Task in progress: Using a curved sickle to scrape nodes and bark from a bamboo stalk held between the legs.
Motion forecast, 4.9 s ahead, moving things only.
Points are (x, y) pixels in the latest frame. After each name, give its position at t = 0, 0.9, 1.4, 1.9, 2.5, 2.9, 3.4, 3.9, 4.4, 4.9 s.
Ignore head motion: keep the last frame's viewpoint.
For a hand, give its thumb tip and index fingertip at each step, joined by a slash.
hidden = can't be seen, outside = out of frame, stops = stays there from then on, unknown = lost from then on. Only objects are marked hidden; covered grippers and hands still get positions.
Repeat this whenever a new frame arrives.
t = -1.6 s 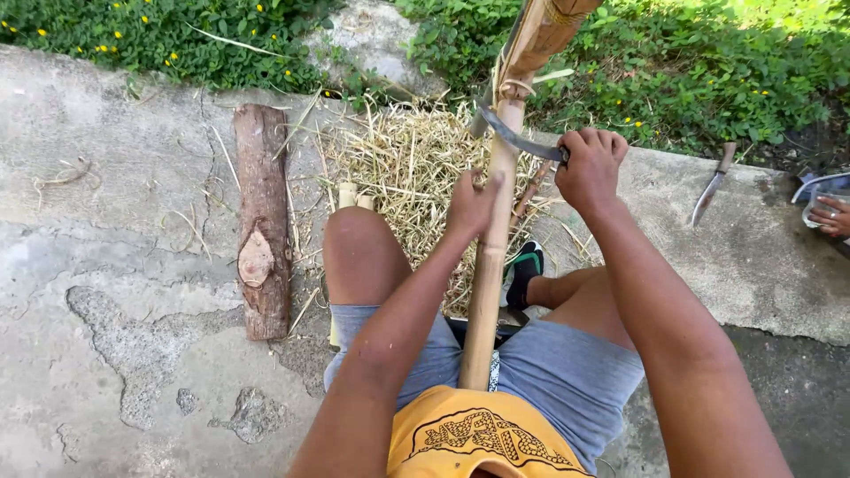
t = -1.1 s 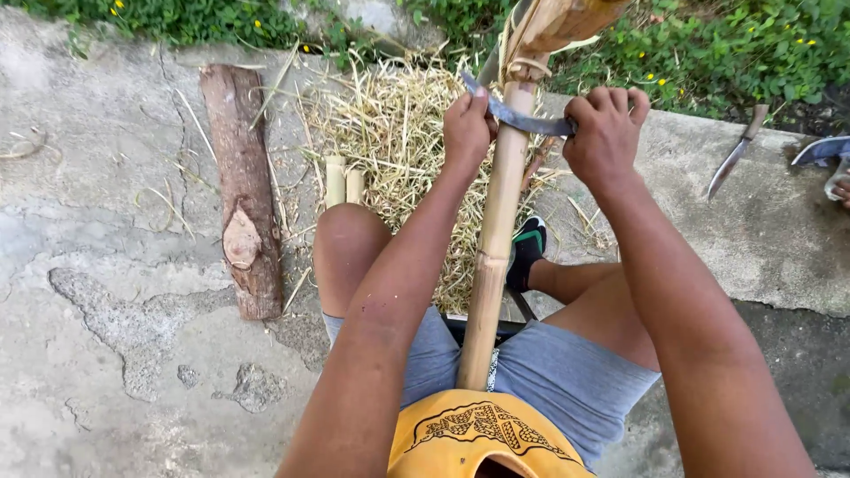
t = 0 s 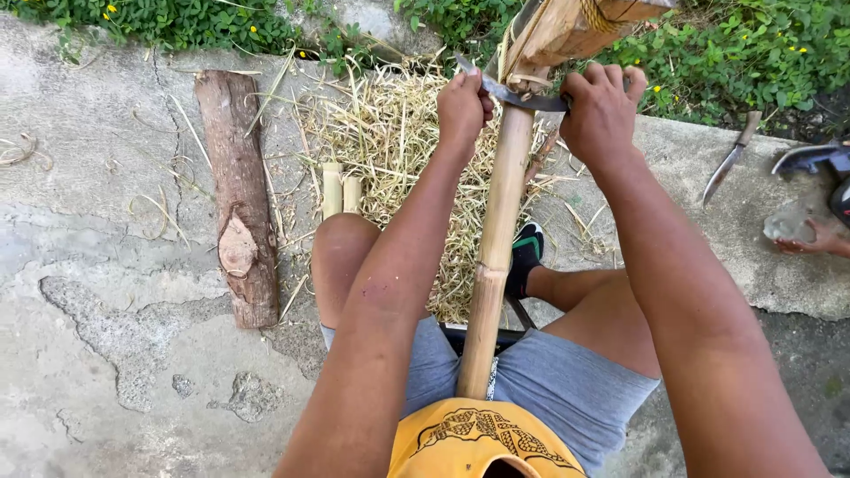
curved sickle with dark handle: (526, 102) (522, 113) (530, 99) (525, 140) (520, 131) (527, 111) (522, 123) (521, 125) (524, 110) (519, 130)
left hand: (475, 76)/(488, 94) (474, 81)/(487, 101) (484, 82)/(496, 99) (512, 218)/(505, 200) (472, 101)/(484, 118) (474, 73)/(489, 94) (469, 96)/(483, 115) (471, 92)/(485, 110) (476, 74)/(491, 94) (476, 95)/(489, 118)
right hand: (576, 102)/(568, 99) (565, 117)/(562, 113) (572, 115)/(562, 104) (567, 150)/(564, 140) (566, 130)/(562, 126) (576, 111)/(568, 111) (574, 118)/(566, 119) (562, 131)/(558, 125) (570, 113)/(563, 109) (561, 137)/(554, 125)

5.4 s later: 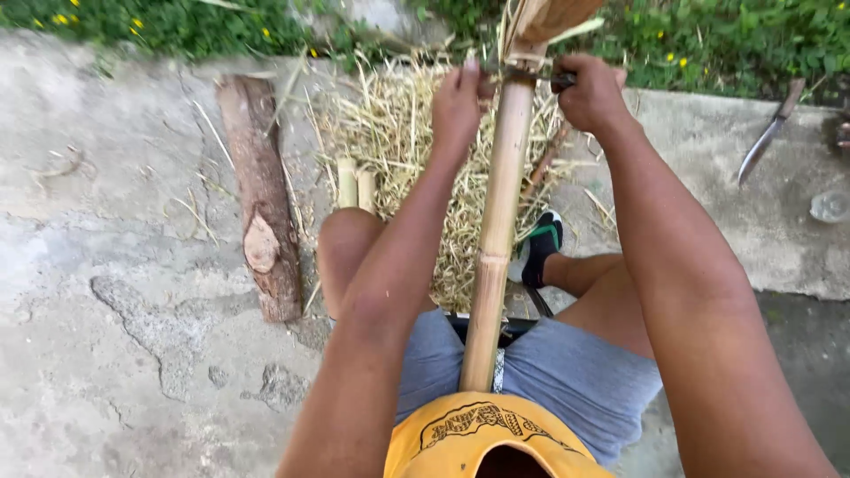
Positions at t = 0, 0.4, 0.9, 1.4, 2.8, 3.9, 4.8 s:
curved sickle with dark handle: (529, 76) (529, 82) (517, 123) (516, 98) (523, 127) (520, 110) (520, 111)
left hand: (471, 64)/(485, 83) (521, 206)/(504, 188) (471, 95)/(477, 118) (468, 68)/(482, 90) (532, 211)/(499, 189) (467, 79)/(479, 100) (467, 88)/(478, 107)
right hand: (565, 91)/(551, 84) (564, 109)/(556, 90) (562, 123)/(556, 114) (568, 85)/(561, 88) (564, 144)/(559, 130) (573, 108)/(563, 106) (576, 98)/(569, 100)

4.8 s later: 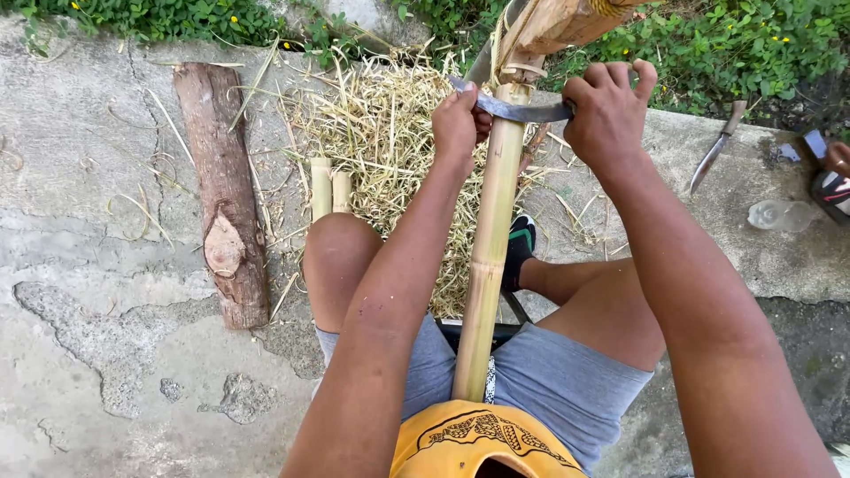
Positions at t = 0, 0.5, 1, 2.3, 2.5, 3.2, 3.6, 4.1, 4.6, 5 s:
curved sickle with dark handle: (523, 113) (522, 114) (521, 85) (530, 134) (530, 137) (514, 115) (515, 106) (517, 82) (513, 100) (521, 86)
left hand: (471, 86)/(482, 106) (475, 74)/(488, 92) (471, 44)/(485, 68) (514, 221)/(497, 210) (511, 226)/(501, 216) (466, 80)/(475, 102) (468, 66)/(478, 88) (470, 33)/(479, 57) (477, 55)/(485, 78) (481, 77)/(478, 96)
right hand: (579, 104)/(572, 105) (563, 128)/(558, 114) (570, 85)/(561, 84) (567, 160)/(558, 156) (569, 160)/(565, 149) (562, 112)/(558, 113) (554, 114)/(551, 105) (558, 83)/(555, 77) (549, 101)/(543, 102) (544, 108)/(538, 99)

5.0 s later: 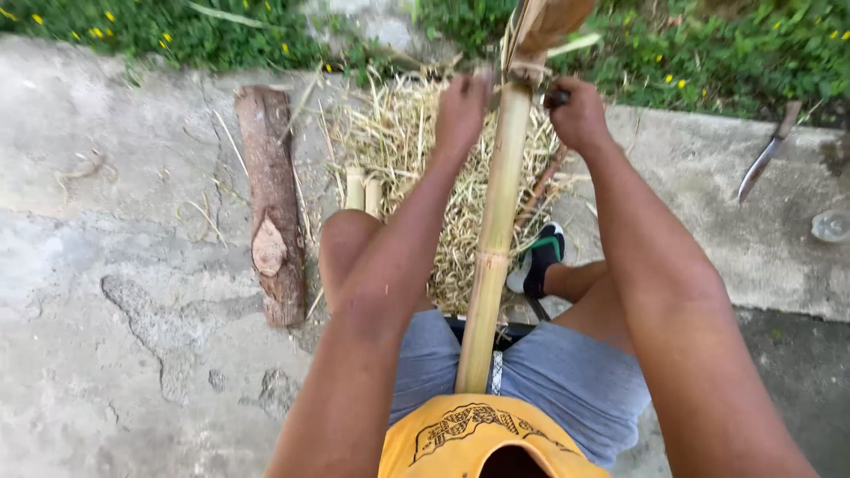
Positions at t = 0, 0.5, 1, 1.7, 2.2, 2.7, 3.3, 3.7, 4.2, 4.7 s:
curved sickle with dark handle: (526, 84) (521, 163) (513, 228) (587, 177) (579, 188) (578, 197) (574, 196) (567, 202) (563, 209) (560, 211)
pale bamboo stalk: (495, 242) (472, 244) (426, 327) (332, 266) (332, 292) (343, 241) (316, 217) (304, 200) (313, 205) (303, 164)
left hand: (485, 75)/(484, 94) (498, 254)/(479, 212) (450, 360)/(445, 306) (337, 262)/(311, 249) (336, 279)/(336, 278) (351, 253)/(345, 246) (306, 234)/(323, 239) (314, 245)/(318, 243) (312, 231)/(326, 238) (330, 246)/(326, 223)
right hand: (551, 105)/(546, 96) (573, 169)/(564, 156) (572, 228)/(565, 225) (578, 221)/(587, 207) (580, 217)/(585, 207) (580, 222)/(593, 215) (580, 226)/(592, 215) (575, 229)/(587, 216) (572, 233)/(582, 218) (570, 237)/(579, 224)

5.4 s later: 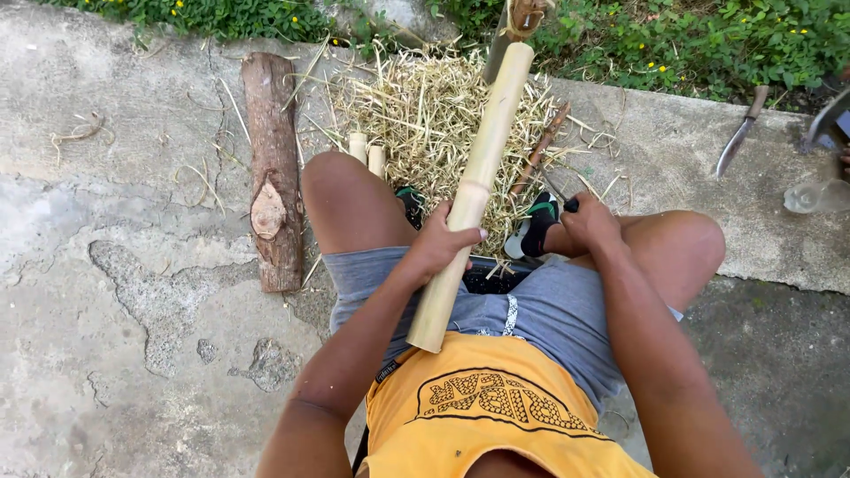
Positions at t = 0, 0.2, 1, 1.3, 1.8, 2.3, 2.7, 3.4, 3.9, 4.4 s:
curved sickle with dark handle: (556, 190) (557, 188) (561, 93) (543, 71) (518, 55) (518, 60) (514, 110) (594, 165) (594, 177) (579, 161)
pale bamboo stalk: (473, 193) (481, 171) (499, 170) (496, 165) (493, 154) (493, 154) (493, 154) (497, 178) (500, 182) (499, 174)
left hand: (485, 233)/(463, 206) (495, 216)/(474, 190) (508, 213)/(476, 172) (500, 198)/(477, 170) (487, 128)/(468, 96) (484, 42)/(479, 57) (477, 93)/(471, 100) (480, 237)/(471, 207) (510, 253)/(484, 219) (514, 182)/(500, 184)
right hand: (569, 214)/(574, 202) (569, 214)/(574, 204) (586, 125)/(568, 139) (564, 97)/(554, 115) (542, 59)/(540, 90) (536, 67)/(536, 97) (530, 119)/(529, 142) (609, 202)/(582, 217) (608, 219)/(578, 232) (594, 197)/(564, 212)

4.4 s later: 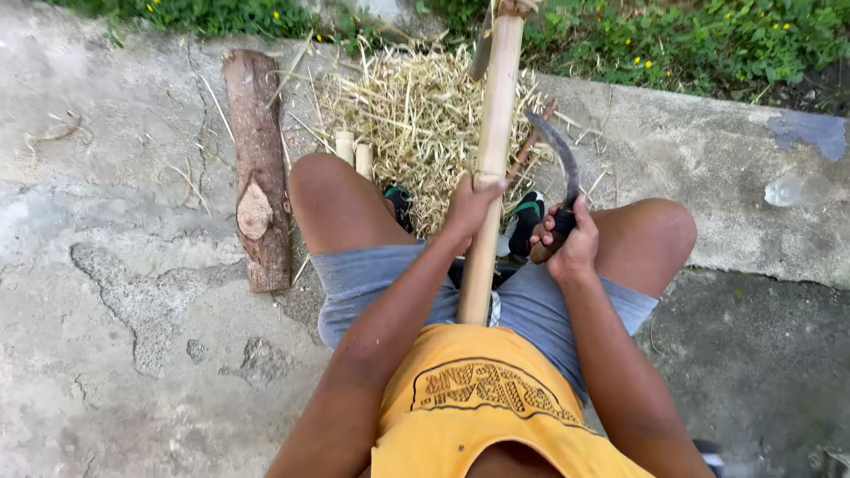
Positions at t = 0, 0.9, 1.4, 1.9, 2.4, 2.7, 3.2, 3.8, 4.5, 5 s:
curved sickle with dark handle: (568, 162) (584, 137) (601, 144) (595, 149) (585, 153) (585, 155) (584, 159) (532, 123) (513, 38) (512, 46)
left hand: (505, 183)/(491, 186) (501, 226)/(468, 208) (499, 226)/(469, 206) (494, 230)/(462, 201) (497, 231)/(464, 203) (494, 231)/(463, 203) (493, 230)/(462, 203) (475, 107)/(460, 79) (475, 28)/(468, 28) (474, 37)/(467, 43)
right hand: (584, 197)/(556, 212) (595, 174)/(572, 187) (607, 187)/(583, 198) (606, 191)/(580, 203) (597, 191)/(572, 204) (597, 194)/(572, 207) (596, 196)/(571, 209) (553, 144)/(543, 165) (533, 46)/(537, 76) (531, 53)/(534, 79)

